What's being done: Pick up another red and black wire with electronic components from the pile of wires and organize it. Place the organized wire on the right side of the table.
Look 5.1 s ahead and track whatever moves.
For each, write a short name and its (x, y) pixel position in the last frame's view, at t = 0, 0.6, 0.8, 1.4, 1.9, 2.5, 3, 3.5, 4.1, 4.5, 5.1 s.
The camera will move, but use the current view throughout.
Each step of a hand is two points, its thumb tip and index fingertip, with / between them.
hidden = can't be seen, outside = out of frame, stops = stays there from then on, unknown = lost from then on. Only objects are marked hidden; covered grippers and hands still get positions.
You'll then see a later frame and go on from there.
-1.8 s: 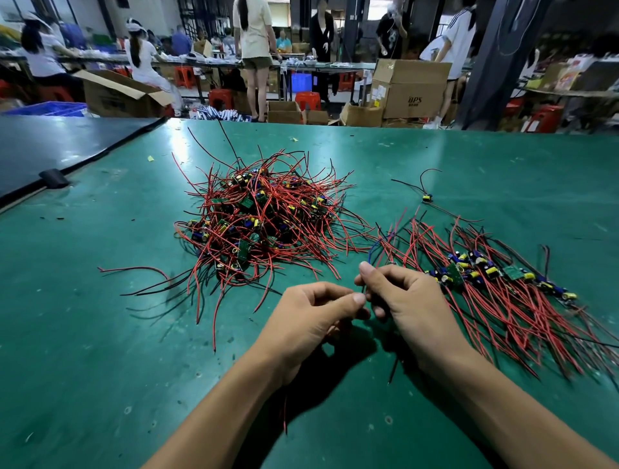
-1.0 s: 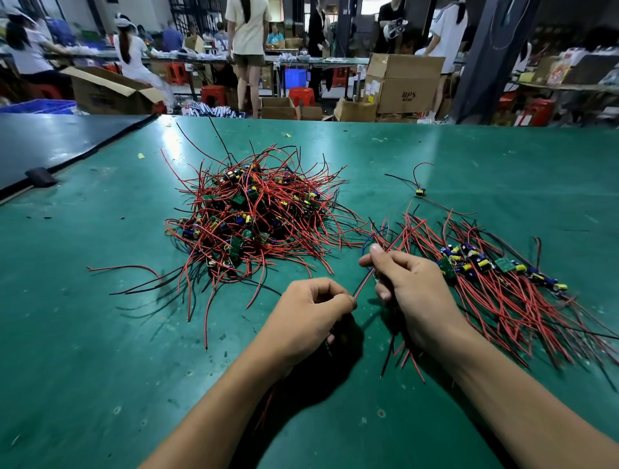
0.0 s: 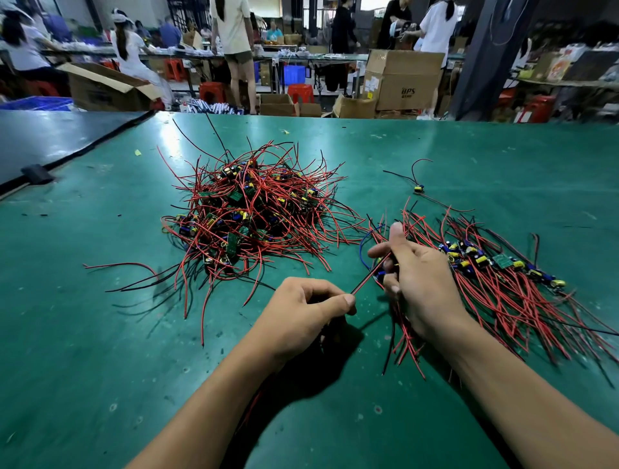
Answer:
red and black wire with small circuit board: (334, 311) (317, 294) (312, 271) (290, 253) (271, 249) (342, 280) (400, 268) (395, 272) stops
red and black wire with small circuit board: hidden hidden hidden hidden hidden hidden hidden hidden (261, 230) (278, 210) (339, 231)
left hand: (353, 299)/(352, 315) (319, 257)/(335, 277) (304, 253)/(319, 255) (284, 246)/(288, 237) (266, 245)/(275, 237) (322, 264)/(344, 271) (286, 262)/(290, 262) (273, 268)/(279, 268) (264, 267)/(272, 264) (269, 262)/(276, 262) (309, 252)/(325, 258)
right hand: (392, 225)/(372, 257) (381, 228)/(349, 255) (338, 261)/(337, 289) (312, 320)/(325, 334) (315, 311)/(335, 325) (323, 290)/(342, 272) (369, 263)/(383, 245) (292, 280)/(290, 277) (244, 234)/(260, 227) (285, 202)/(282, 200) (343, 239)/(323, 241)

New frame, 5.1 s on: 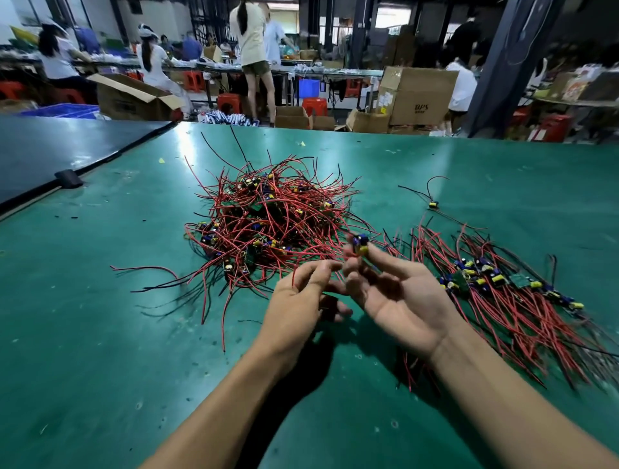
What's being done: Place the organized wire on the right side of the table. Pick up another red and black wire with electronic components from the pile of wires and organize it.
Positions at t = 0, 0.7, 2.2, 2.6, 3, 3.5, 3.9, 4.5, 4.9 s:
red and black wire with small circuit board: (360, 245) (348, 274) (285, 258) (285, 252) (286, 253) (348, 306) (342, 306) (337, 310) (344, 316)
left hand: (329, 264)/(345, 270) (365, 301)/(356, 272) (282, 245)/(297, 252) (278, 239)/(295, 246) (286, 241)/(300, 245) (361, 293)/(365, 310) (348, 294)/(363, 299) (352, 291)/(362, 309) (356, 299)/(364, 319)
right hand: (363, 252)/(344, 254) (351, 275)/(327, 280) (336, 304)/(326, 326) (347, 282)/(336, 306) (342, 292)/(333, 322) (352, 281)/(335, 282) (354, 276)/(355, 289) (372, 263)/(357, 265) (391, 248)/(373, 263)

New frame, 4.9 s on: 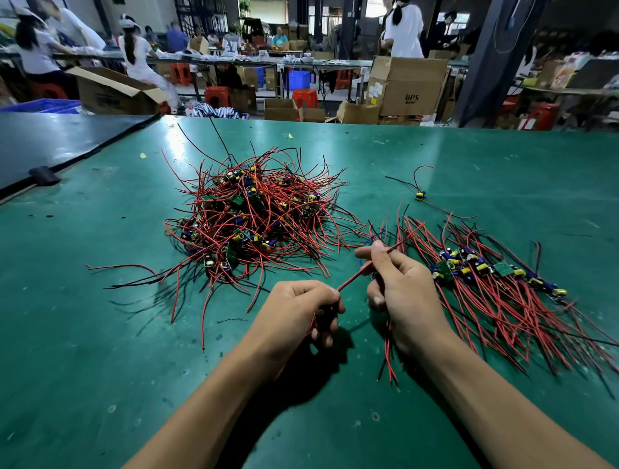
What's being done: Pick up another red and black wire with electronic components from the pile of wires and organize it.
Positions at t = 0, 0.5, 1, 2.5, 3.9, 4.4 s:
red and black wire with small circuit board: (325, 311) (318, 310) (308, 307) (302, 264) (275, 256) (267, 247)
left hand: (337, 293)/(344, 314) (338, 286)/(338, 311) (334, 288)/(329, 309) (305, 268)/(309, 252) (282, 260)/(282, 249) (274, 250)/(272, 237)
right hand: (373, 240)/(355, 256) (343, 257)/(327, 278) (369, 241)/(367, 275) (309, 306)/(323, 298) (318, 324)/(321, 348) (324, 300)/(333, 342)

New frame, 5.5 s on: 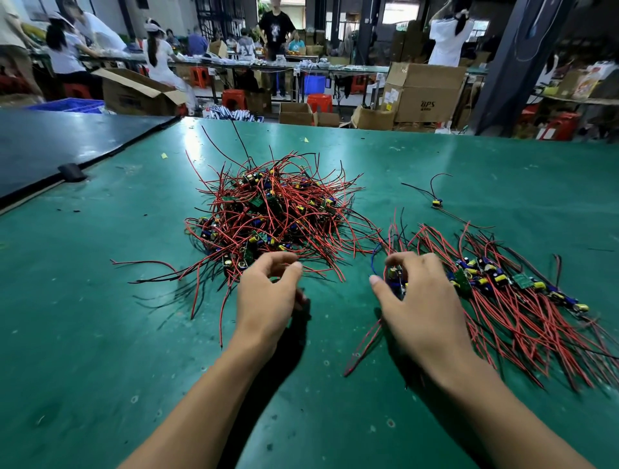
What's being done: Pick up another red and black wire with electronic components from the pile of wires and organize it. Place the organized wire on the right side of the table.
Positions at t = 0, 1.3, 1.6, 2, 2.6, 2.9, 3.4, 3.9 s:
red and black wire with small circuit board: (395, 278) (386, 315) (386, 315) (386, 315) hidden hidden hidden hidden
red and black wire with small circuit board: hidden (348, 315) (358, 311) (327, 283) (322, 271) (342, 285) (353, 287) (328, 256)
left hand: (297, 264)/(299, 261) (320, 258)/(339, 274) (355, 293)/(359, 298) (331, 275)/(323, 270) (330, 283)/(326, 260) (347, 296)/(362, 272) (351, 291)/(366, 291) (324, 251)/(338, 255)
right hand: (368, 279)/(378, 269) (368, 233)/(358, 256) (387, 242)/(375, 255) (347, 284)/(343, 286) (355, 279)/(361, 271) (347, 273)/(347, 268) (363, 266)/(356, 265) (366, 258)/(369, 263)

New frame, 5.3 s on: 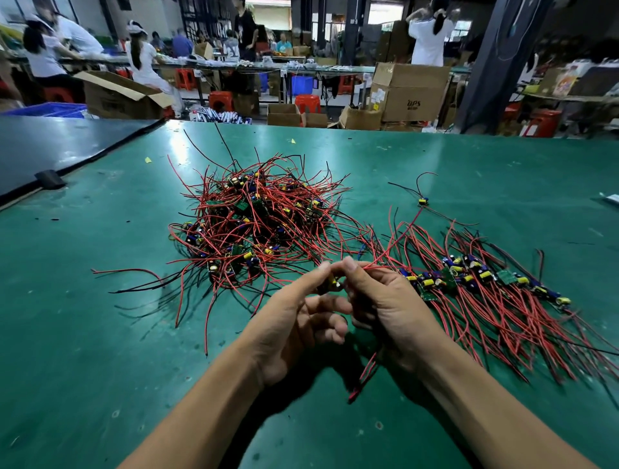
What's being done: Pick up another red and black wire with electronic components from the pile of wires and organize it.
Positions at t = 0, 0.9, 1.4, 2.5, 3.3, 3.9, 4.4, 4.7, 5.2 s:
red and black wire with small circuit board: (334, 281) (333, 306) (330, 310) (320, 305) (299, 293) (289, 284) (316, 295) (317, 325) (315, 293)
left hand: (333, 266)/(357, 273) (344, 291)/(347, 295) (343, 294)/(345, 296) (339, 288)/(339, 292) (318, 274)/(323, 279) (301, 259)/(310, 264) (337, 265)/(334, 304) (365, 310)/(341, 333) (335, 273)/(351, 279)
right hand: (342, 261)/(326, 272) (340, 263)/(334, 283) (346, 264)/(332, 281) (353, 257)/(354, 272) (382, 245)/(374, 250) (376, 260)/(370, 261) (348, 257)/(342, 263) (332, 269)/(311, 277) (364, 247)/(349, 264)

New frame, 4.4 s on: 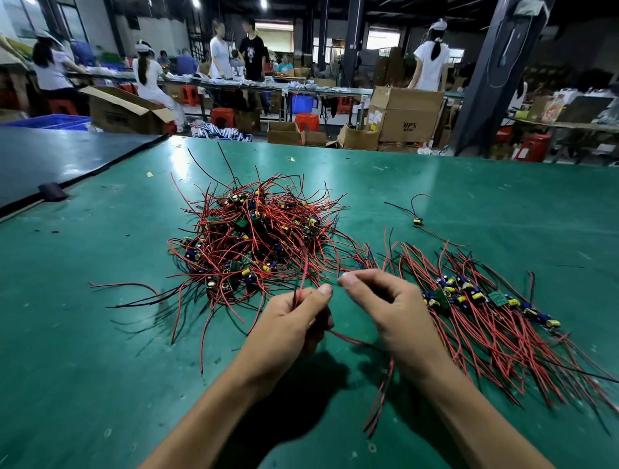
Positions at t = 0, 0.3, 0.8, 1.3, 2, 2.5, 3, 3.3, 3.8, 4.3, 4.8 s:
red and black wire with small circuit board: (311, 314) (311, 345) (311, 312) (321, 337) (327, 345) (319, 344) (310, 348) (310, 350) (316, 351) (310, 331) (332, 314)
left hand: (333, 285)/(329, 324) (359, 330)/(336, 353) (331, 293)/(347, 298) (337, 328)/(348, 328) (338, 329)/(344, 343) (339, 328)/(340, 339) (340, 323)/(341, 339) (345, 324)/(341, 341) (343, 327)/(339, 345) (323, 290)/(332, 310) (307, 273)/(338, 284)
right hand: (344, 277)/(338, 283) (328, 289)/(307, 295) (359, 268)/(344, 284) (325, 299)/(325, 311) (323, 296)/(318, 327) (348, 278)/(340, 305) (332, 295)/(325, 310) (361, 271)/(357, 293) (371, 268)/(363, 290) (378, 258)/(366, 282) (323, 310)/(323, 303)

